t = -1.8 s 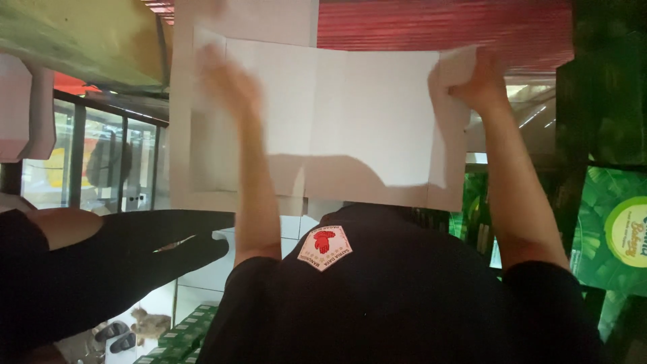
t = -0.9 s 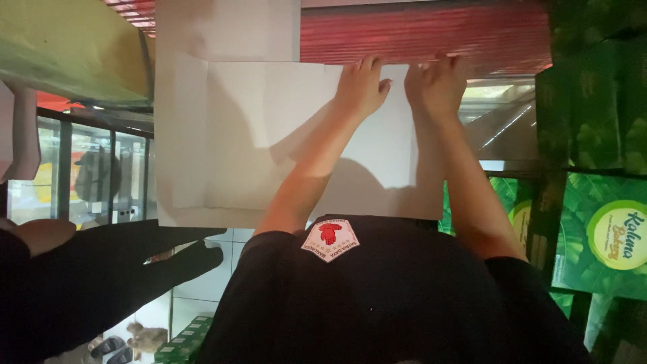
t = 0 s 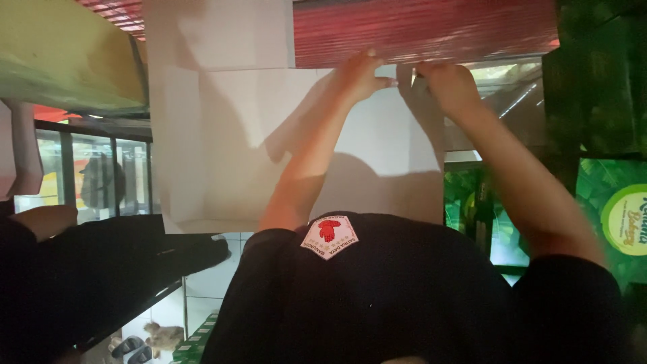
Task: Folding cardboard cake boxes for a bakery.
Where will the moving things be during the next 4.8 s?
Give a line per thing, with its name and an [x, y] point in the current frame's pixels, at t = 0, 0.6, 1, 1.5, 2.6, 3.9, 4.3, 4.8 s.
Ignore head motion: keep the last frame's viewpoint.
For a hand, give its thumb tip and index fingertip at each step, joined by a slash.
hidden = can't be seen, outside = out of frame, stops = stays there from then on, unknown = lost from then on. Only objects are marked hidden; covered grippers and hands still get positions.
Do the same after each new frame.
stack of flat white and green cake box blanks: [305, 146] [303, 146] [303, 150] [303, 155] [301, 155] [335, 151] stops
left hand: [394, 85]/[385, 61] [382, 89]/[379, 74] [372, 101]/[372, 97] [381, 142]/[371, 106] [352, 84]/[350, 64] [342, 146]/[329, 117] [316, 142]/[311, 119] [307, 103]/[311, 70]
right hand: [431, 87]/[420, 73] [405, 134]/[422, 107] [417, 132]/[421, 110] [405, 90]/[407, 80] [381, 81]/[383, 58] [347, 70]/[354, 46] [312, 75]/[317, 61] [360, 120]/[356, 86]

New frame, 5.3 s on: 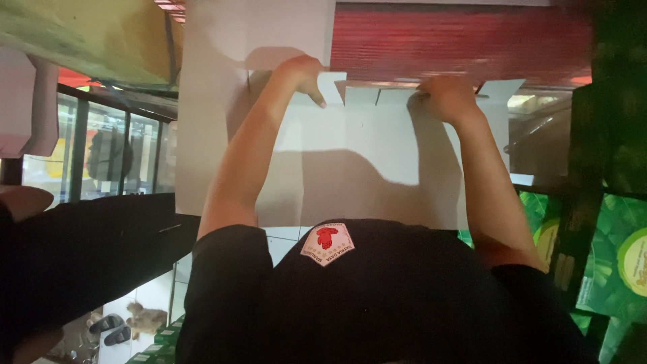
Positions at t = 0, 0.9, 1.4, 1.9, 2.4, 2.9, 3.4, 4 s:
stack of flat white and green cake box blanks: [362, 154] [363, 165] [368, 167] [359, 167] [351, 173] [352, 179] [365, 167] [365, 163]
left hand: [319, 109]/[319, 87] [326, 145]/[309, 111] [279, 119]/[278, 121] [262, 160]/[258, 161] [251, 180]/[251, 165] [235, 181]/[234, 168] [216, 129]/[212, 96] [233, 146]/[237, 136]
right hand: [422, 98]/[422, 94] [366, 107]/[362, 77] [301, 110]/[313, 117] [295, 148]/[296, 141] [291, 154]/[290, 147] [271, 158]/[276, 151] [288, 129]/[298, 122] [289, 126]/[298, 124]

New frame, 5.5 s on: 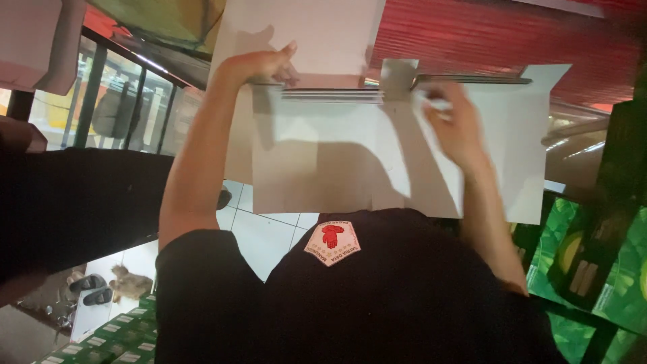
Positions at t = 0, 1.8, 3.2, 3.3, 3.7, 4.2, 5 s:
stack of flat white and green cake box blanks: [397, 148] [393, 59] [417, 82] [416, 82] [416, 84] [421, 95] [426, 113]
left hand: [295, 46]/[297, 79] [321, 144]/[322, 117] [261, 84]/[279, 82] [268, 82]/[276, 84] [285, 83]/[282, 81] [294, 85]/[280, 62] [334, 103]/[335, 84]
right hand: [424, 104]/[426, 88] outside [304, 103]/[287, 89] [305, 105]/[287, 91] [313, 46]/[312, 19] [347, 75]/[346, 65] [366, 71]/[365, 62]

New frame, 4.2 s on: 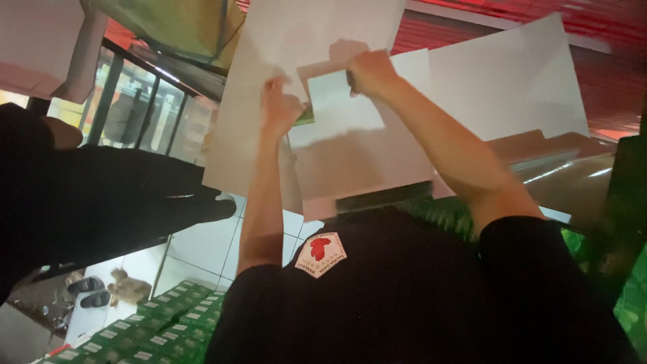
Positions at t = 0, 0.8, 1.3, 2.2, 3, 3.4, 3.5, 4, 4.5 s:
stack of flat white and green cake box blanks: [430, 119] [434, 136] [443, 145] [449, 152] [456, 160] [454, 157] [454, 156] [445, 154] [442, 156]
left hand: [306, 104]/[294, 82] [343, 123]/[345, 104] [352, 122]/[353, 119] [377, 113]/[369, 122] [379, 155]/[381, 164] [371, 162]/[368, 161] [370, 164]/[364, 162] [354, 169]/[344, 164] [350, 161]/[343, 157]
right hand: [357, 96]/[357, 86] [377, 94]/[376, 85] [385, 119]/[373, 117] [393, 117]/[394, 112] [400, 145]/[390, 135] [392, 151]/[373, 133] [387, 142]/[373, 137] [387, 147]/[374, 141] [405, 146]/[396, 138]

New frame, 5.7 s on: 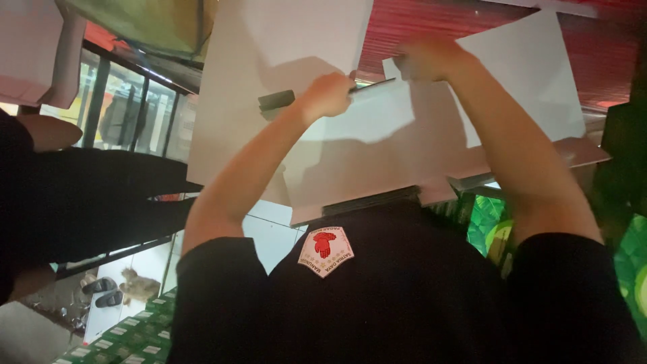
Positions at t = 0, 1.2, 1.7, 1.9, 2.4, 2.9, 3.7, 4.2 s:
stack of flat white and green cake box blanks: [427, 126] [417, 137] [406, 130] [376, 124] [351, 144] [348, 147] [344, 156] [345, 158]
left hand: [347, 105]/[351, 93] [359, 95]/[369, 81] [369, 72]/[381, 59] [345, 58]/[351, 52] [399, 108]/[406, 78] [395, 111]/[393, 105] [392, 127]/[397, 113] [402, 132]/[404, 112]
right hand: [408, 66]/[402, 60] [402, 135]/[404, 107] [460, 88]/[465, 55] [443, 86]/[449, 69] [424, 116]/[427, 98] [432, 110]/[434, 98] [417, 137]/[424, 112] [417, 138]/[425, 116]

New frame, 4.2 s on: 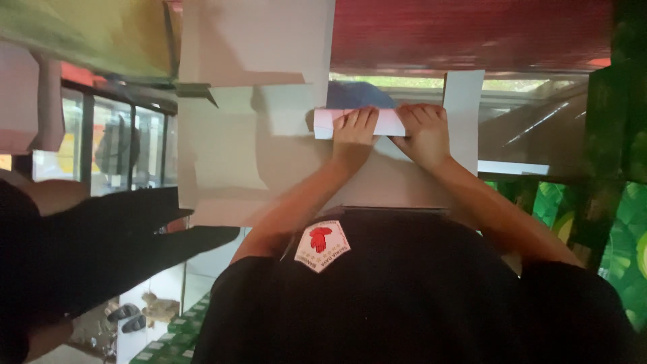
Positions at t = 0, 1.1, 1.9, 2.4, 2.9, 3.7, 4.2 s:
stack of flat white and green cake box blanks: [326, 162] [317, 183] [316, 184] [313, 181] [312, 179] [321, 165] [323, 160]
left hand: [378, 126]/[376, 107] [378, 163]/[369, 141] [372, 139]/[364, 138] [359, 142]/[362, 135] [345, 144]/[340, 133] [378, 111]/[386, 101] [383, 96]/[387, 82]
right hand: [394, 131]/[397, 108] [391, 141]/[392, 138] [394, 142]/[392, 134] [400, 139]/[392, 130] [413, 132]/[404, 117] [439, 91]/[425, 62] [439, 87]/[431, 70]

